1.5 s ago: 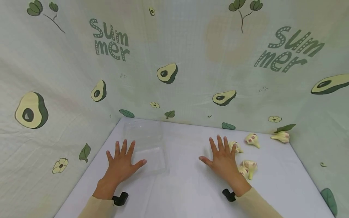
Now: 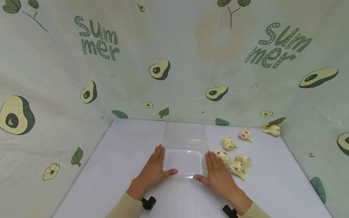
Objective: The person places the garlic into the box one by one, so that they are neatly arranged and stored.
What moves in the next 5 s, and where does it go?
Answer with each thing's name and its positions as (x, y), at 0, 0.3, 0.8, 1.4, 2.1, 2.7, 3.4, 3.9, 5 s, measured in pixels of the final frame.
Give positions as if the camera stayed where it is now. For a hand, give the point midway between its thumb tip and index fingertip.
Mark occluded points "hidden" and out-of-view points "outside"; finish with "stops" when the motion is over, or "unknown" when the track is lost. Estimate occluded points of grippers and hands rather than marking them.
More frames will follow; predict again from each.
left hand: (170, 161) (166, 161) (162, 159) (163, 154) stops

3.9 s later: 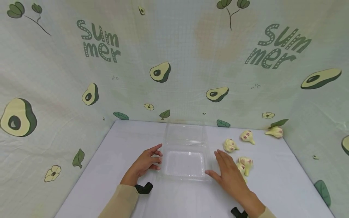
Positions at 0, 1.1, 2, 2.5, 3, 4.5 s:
garlic bulb: (241, 170) (237, 170) (237, 169) (240, 161) (239, 155) (206, 143)
right hand: (213, 165) (242, 173) (241, 172) (243, 164) (243, 157) (209, 144)

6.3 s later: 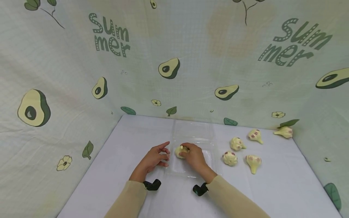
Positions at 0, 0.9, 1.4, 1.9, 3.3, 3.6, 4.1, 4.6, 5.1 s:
right hand: (181, 151) (179, 151) (179, 151) (180, 151) (198, 148) (226, 148) (261, 153) (259, 160) (260, 163)

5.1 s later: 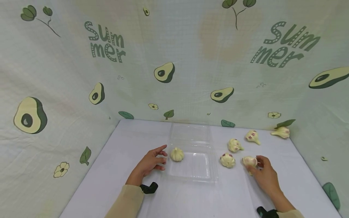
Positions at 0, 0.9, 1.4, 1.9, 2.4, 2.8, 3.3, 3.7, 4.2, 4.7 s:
garlic bulb: (250, 162) (255, 160) (258, 157) (258, 155) (256, 153) (253, 150) (248, 150) (241, 148) (223, 146) (199, 149)
right hand: (257, 163) (262, 162) (263, 157) (265, 157) (262, 155) (260, 152) (254, 149) (248, 148) (229, 143) (202, 147)

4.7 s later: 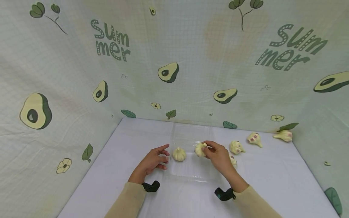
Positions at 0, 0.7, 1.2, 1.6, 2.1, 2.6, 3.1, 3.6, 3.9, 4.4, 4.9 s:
garlic bulb: (201, 150) (193, 156) stops
garlic bulb: (233, 162) (233, 162) (233, 162) (233, 162) (233, 162) (233, 162) (233, 162) (230, 162) (230, 162) (234, 159) (241, 156)
right hand: (204, 147) (195, 153) (195, 154) (194, 155) (194, 153) (210, 149) (236, 157) (233, 163) (232, 163) (236, 161) (243, 156)

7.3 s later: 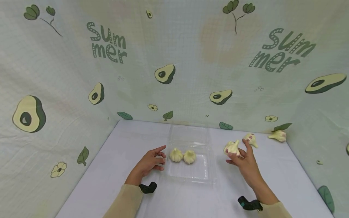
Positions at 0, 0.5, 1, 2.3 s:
garlic bulb: (232, 150) (230, 150) (231, 152) (217, 154)
right hand: (238, 147) (232, 150) (234, 149) (221, 151)

